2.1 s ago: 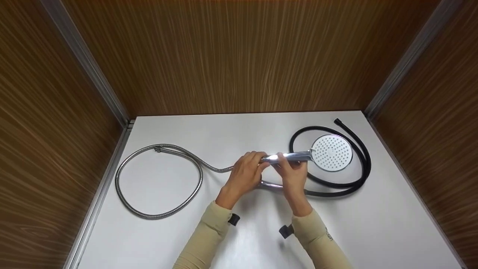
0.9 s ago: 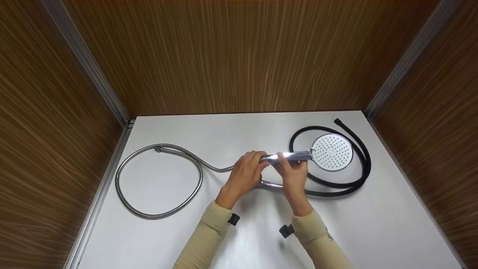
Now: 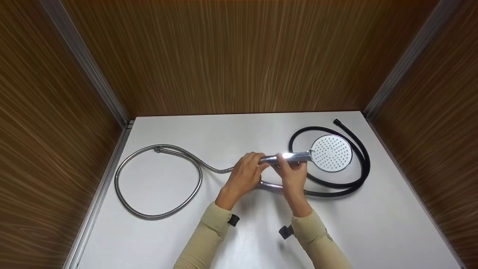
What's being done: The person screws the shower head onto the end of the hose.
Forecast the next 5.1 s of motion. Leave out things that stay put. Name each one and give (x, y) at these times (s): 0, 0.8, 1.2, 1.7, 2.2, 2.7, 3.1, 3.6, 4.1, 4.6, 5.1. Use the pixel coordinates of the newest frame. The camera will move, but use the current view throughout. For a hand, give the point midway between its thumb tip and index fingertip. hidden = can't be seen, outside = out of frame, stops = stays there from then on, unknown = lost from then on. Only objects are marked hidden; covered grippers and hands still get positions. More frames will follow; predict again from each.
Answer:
large chrome shower head with white face: (311, 155) (311, 156) (311, 156) (311, 155) (311, 155) (312, 156) (312, 156) (311, 164) (311, 181) (310, 194) (307, 198)
left hand: (271, 160) (271, 159) (270, 159) (271, 158) (270, 159) (270, 160) (271, 161) (271, 167) (272, 180) (273, 190) (273, 192)
right hand: (288, 153) (287, 153) (287, 153) (287, 152) (287, 152) (287, 153) (287, 153) (289, 159) (292, 173) (289, 185) (285, 188)

